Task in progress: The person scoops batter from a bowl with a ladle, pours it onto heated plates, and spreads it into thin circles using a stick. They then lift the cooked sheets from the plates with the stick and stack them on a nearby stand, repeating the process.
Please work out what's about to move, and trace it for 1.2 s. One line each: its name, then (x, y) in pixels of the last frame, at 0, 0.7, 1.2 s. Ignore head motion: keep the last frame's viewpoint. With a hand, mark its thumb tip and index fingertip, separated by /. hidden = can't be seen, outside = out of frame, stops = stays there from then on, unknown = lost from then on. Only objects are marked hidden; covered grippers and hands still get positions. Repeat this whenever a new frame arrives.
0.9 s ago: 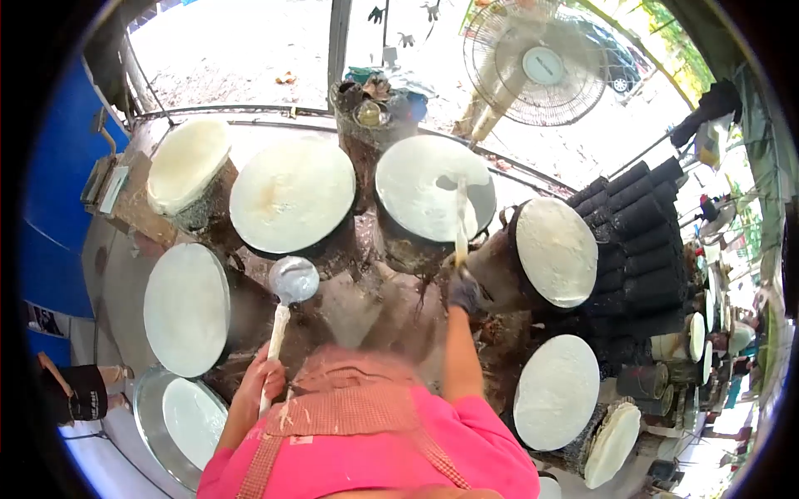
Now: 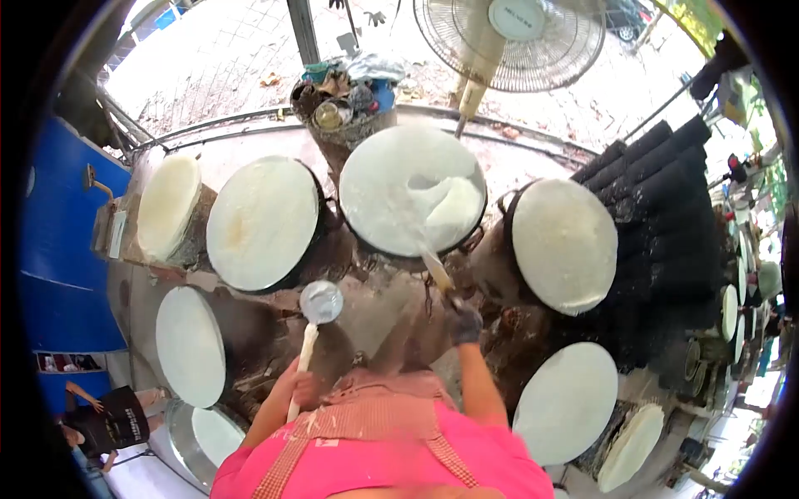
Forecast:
metal ladle with pale handle: (311, 332) (282, 329) (286, 311)
flat wooden spreading stick: (434, 266) (471, 229) (452, 211)
left hand: (311, 376)/(310, 351) (285, 367)/(285, 349) (283, 337)/(276, 346)
right hand: (453, 291)/(463, 280) (452, 259)/(450, 261) (466, 237)/(472, 238)

